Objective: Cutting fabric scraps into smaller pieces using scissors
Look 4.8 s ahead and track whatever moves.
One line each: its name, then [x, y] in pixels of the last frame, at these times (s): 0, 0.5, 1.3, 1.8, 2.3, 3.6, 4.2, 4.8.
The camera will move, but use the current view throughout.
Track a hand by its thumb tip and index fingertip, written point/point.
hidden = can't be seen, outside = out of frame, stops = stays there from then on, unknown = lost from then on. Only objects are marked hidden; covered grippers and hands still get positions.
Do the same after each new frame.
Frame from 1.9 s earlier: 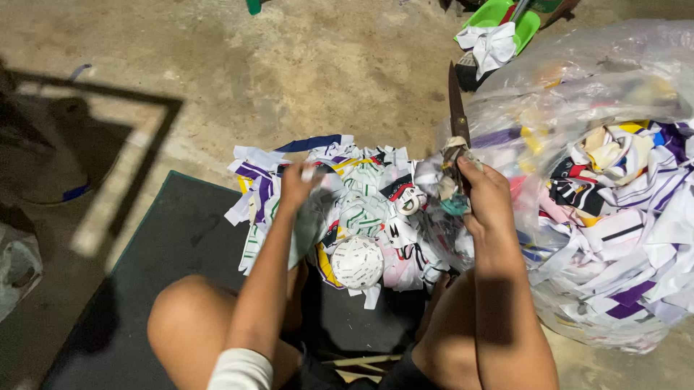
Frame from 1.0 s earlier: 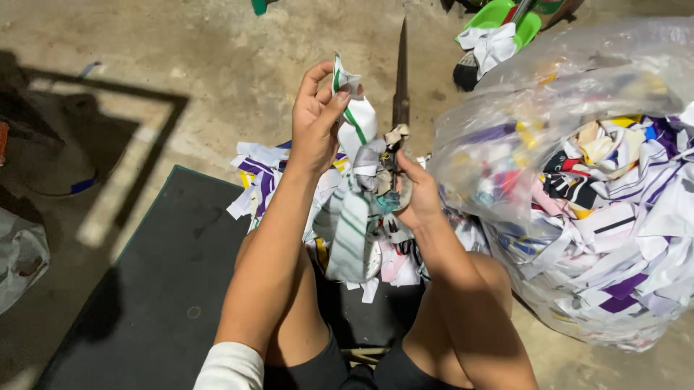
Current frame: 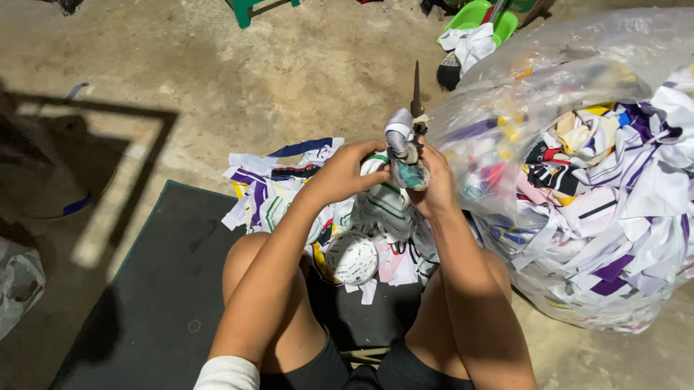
large scissors with cloth-wrapped handles: [416, 108] [431, 104] [455, 92] [438, 97] [433, 99] [417, 105] [494, 121] [534, 168]
white fabric scrap with green stripes: [383, 195] [366, 177] [370, 165] [376, 161] [365, 182] [351, 150] [352, 181] [346, 168]
left hand: [389, 175]/[390, 147] [357, 144]/[361, 140] [323, 121]/[347, 155] [384, 147]/[382, 158] [379, 143]/[386, 158] [374, 149]/[377, 170] [317, 130]/[325, 149] [330, 124]/[340, 139]
right hand: [419, 140]/[403, 150] [425, 136]/[417, 148] [447, 132]/[432, 137] [430, 151]/[424, 159] [418, 151]/[405, 141] [382, 178]/[416, 137] [425, 167]/[453, 127] [519, 202]/[478, 214]

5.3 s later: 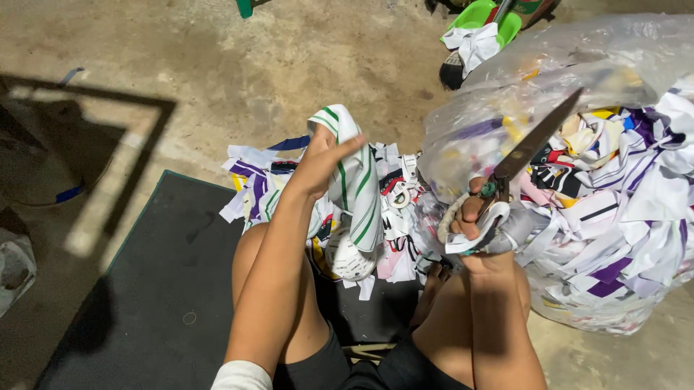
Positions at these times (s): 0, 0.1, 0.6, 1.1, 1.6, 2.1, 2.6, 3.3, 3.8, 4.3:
large scissors with cloth-wrapped handles: [507, 170] [509, 168] [528, 185] [506, 171] [474, 154] [470, 161] [470, 155] [481, 153] [500, 143] [509, 148]
white fabric scrap with green stripes: [356, 173] [355, 176] [377, 181] [394, 219] [401, 204] [395, 206] [389, 175] [400, 202] [409, 198] [414, 216]
left hand: [365, 141]/[347, 114] [368, 155]/[348, 127] [418, 203]/[413, 183] [418, 186]/[404, 199] [418, 175]/[423, 177] [413, 189]/[411, 156] [388, 153]/[380, 137] [387, 166]/[391, 168] [403, 171]/[408, 178] [411, 181]/[421, 188]
right hand: [500, 212]/[470, 180] [473, 212]/[456, 185] [443, 212]/[474, 181] [430, 212]/[459, 177] [439, 216]/[459, 190] [464, 185]/[459, 194] [417, 207]/[442, 175] [422, 180]/[456, 163] [428, 178]/[466, 159] [424, 181]/[474, 153]

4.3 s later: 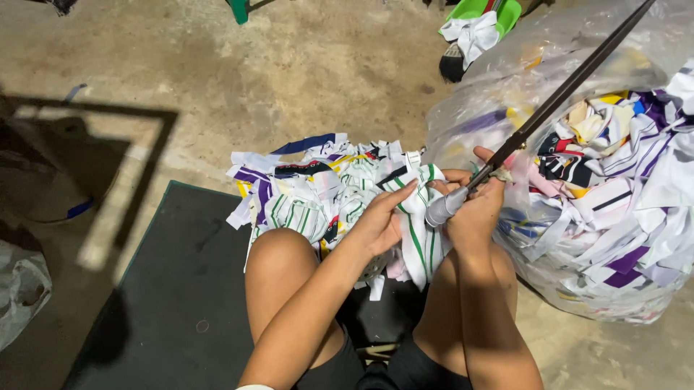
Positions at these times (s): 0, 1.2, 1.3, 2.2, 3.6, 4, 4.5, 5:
large scissors with cloth-wrapped handles: [514, 143] [450, 195] [458, 202] [403, 257] [409, 238] stops
white fabric scrap with green stripes: [420, 217] [357, 190] [360, 187] [348, 155] [376, 170] [375, 172] [378, 176] [377, 179]
left hand: [415, 181]/[426, 188] [364, 162]/[353, 183] [354, 154]/[356, 170] [338, 131]/[337, 121] [377, 161]/[367, 143] stops
right hand: [428, 181]/[478, 150] [453, 239]/[430, 226] [450, 250]/[430, 238] [415, 325]/[412, 318] [403, 309]/[392, 271] [410, 314]/[393, 271] [405, 315]/[396, 270] [409, 310]/[397, 269]

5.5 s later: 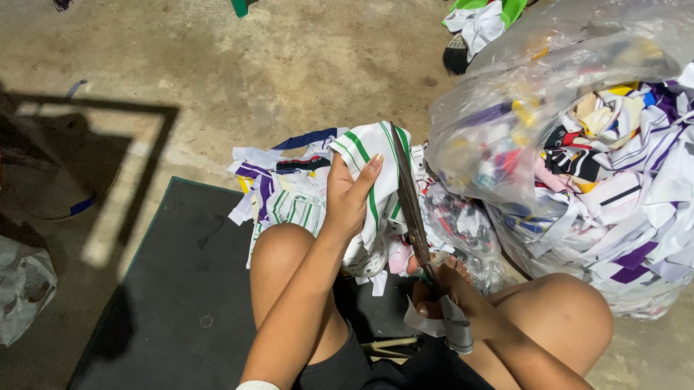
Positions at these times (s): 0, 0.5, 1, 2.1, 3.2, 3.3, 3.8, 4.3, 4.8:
large scissors with cloth-wrapped handles: [418, 236] [419, 238] [420, 238] [418, 239] [449, 198] [444, 178] [426, 134] [475, 127] [444, 141]
white fabric scrap with green stripes: [380, 179] [380, 180] [382, 181] [380, 181] [358, 165] [366, 174] [379, 181] [393, 172] [378, 192]
left hand: [377, 160]/[368, 144] [376, 160]/[366, 143] [380, 166]/[369, 144] [377, 165]/[366, 146] [350, 139]/[346, 132] [360, 143]/[354, 133] [361, 134]/[365, 141] [379, 138]/[367, 139] [342, 161]/[327, 170]
right hand: [416, 305]/[407, 287] [421, 305]/[412, 278] [420, 314]/[412, 275] [418, 310]/[408, 275] [442, 253]/[430, 215] [423, 234]/[431, 202] [387, 174]/[410, 165] [428, 165]/[451, 161] [423, 186]/[444, 179]

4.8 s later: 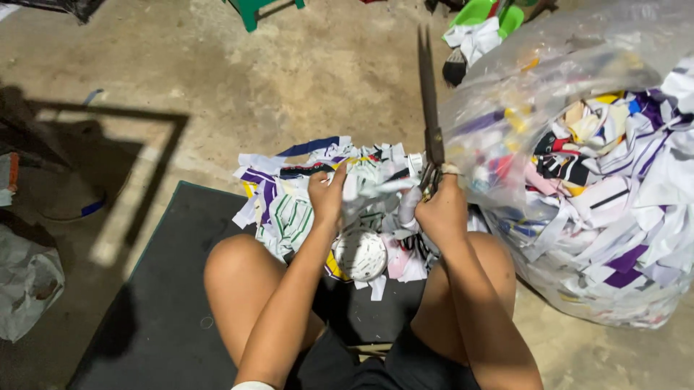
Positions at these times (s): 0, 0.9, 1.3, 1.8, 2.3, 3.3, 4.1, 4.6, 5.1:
large scissors with cloth-wrapped handles: [435, 144] [412, 153] [455, 146] [498, 175] [504, 169] [470, 206] [495, 202] [492, 196] [528, 202]
white fabric scrap with green stripes: [374, 193] [359, 229] [380, 195] [414, 212] [418, 195] [388, 198] [410, 226] [408, 273] [418, 240]
left hand: [341, 164]/[327, 174] [365, 216]/[347, 215] [353, 138]/[362, 144] [391, 161]/[392, 168] [370, 153]/[374, 164] [348, 153]/[358, 160] [437, 242]/[414, 234] [436, 268]/[417, 244] [436, 222]/[431, 226]
right hand: [415, 186]/[436, 179] [414, 202]/[424, 183] [434, 193]/[456, 175] [477, 224]/[495, 211] [462, 210]/[507, 197] [432, 252]/[459, 224] [439, 252]/[473, 220] [447, 249]/[490, 208] [472, 241]/[507, 210]

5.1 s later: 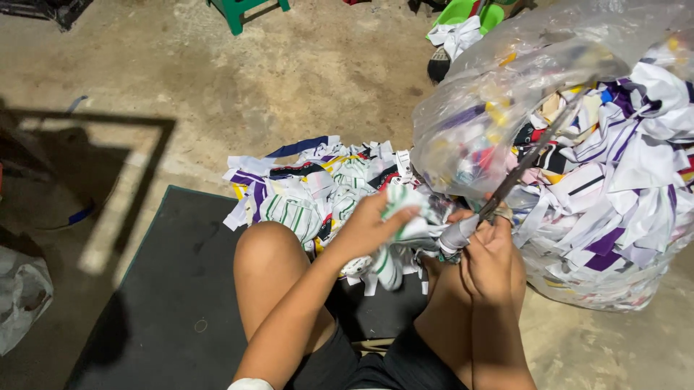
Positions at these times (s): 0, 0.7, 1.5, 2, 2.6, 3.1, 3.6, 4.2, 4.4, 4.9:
large scissors with cloth-wrapped handles: [505, 187] [449, 199] [383, 229] [384, 233] [396, 239] [398, 232] [392, 231] stops
white fabric scrap with green stripes: [401, 227] [371, 177] [324, 138] [323, 136] [340, 139] [360, 158] [349, 155] stops
left hand: [418, 209]/[413, 214] [356, 143]/[350, 149] [318, 132]/[302, 97] [325, 140]/[305, 97] [345, 158]/[337, 114] [367, 173]/[360, 130] [360, 172]/[349, 124] stops
right hand: [454, 227]/[486, 196] [428, 239]/[421, 240] [397, 246]/[382, 229] [420, 268]/[390, 260] [420, 261]/[389, 269] [408, 299]/[397, 255] [404, 304]/[387, 257] [408, 305]/[392, 255] [411, 306]/[387, 253] [413, 307]/[395, 256]

